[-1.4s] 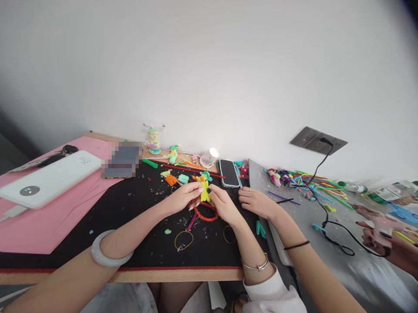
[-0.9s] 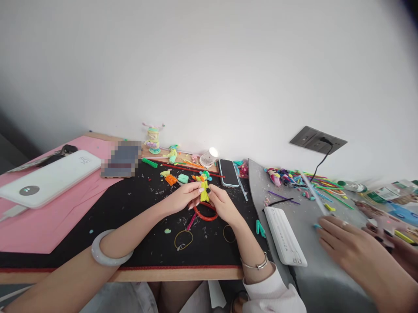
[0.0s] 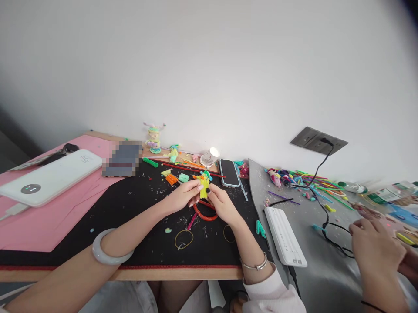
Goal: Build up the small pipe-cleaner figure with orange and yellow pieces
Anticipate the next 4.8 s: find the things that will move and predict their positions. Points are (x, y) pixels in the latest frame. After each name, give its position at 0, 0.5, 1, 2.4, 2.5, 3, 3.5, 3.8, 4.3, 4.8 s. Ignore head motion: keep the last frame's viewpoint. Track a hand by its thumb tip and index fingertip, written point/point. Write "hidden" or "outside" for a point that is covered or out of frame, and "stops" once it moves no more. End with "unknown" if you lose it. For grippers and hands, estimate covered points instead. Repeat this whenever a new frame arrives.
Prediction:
small yellow pipe-cleaner figure: (204, 188) (206, 192) (206, 194) (205, 194) (205, 194) (205, 194) (205, 194) (205, 194) (207, 194) (213, 180)
left hand: (205, 186)/(200, 194) (207, 189)/(202, 197) (208, 190)/(202, 198) (207, 191)/(201, 199) (207, 191)/(201, 199) (208, 191)/(201, 199) (207, 191)/(201, 199) (207, 191)/(201, 199) (208, 191)/(199, 199) (203, 182)/(201, 182)
right hand: (208, 191)/(208, 198) (210, 189)/(211, 197) (209, 190)/(209, 197) (209, 190)/(207, 198) (209, 190)/(207, 199) (208, 190)/(207, 199) (208, 191)/(208, 199) (208, 191)/(207, 199) (212, 186)/(213, 192) (223, 181)/(220, 180)

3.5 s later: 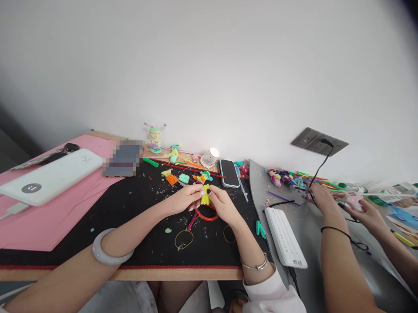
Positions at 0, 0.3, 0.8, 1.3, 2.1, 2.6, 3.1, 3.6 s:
small yellow pipe-cleaner figure: (205, 195) (205, 195) (207, 195) (214, 181) (207, 186) (206, 186) (210, 197) (220, 187)
left hand: (208, 192)/(202, 200) (208, 192)/(201, 199) (208, 192)/(200, 200) (203, 182)/(201, 182) (200, 181)/(200, 179) (201, 182)/(199, 179) (207, 192)/(202, 186) (156, 148)/(152, 144)
right hand: (209, 191)/(209, 200) (209, 191)/(208, 199) (213, 186)/(213, 193) (224, 182)/(221, 180) (216, 186)/(213, 184) (216, 186)/(212, 184) (218, 184)/(216, 184) (231, 178)/(229, 177)

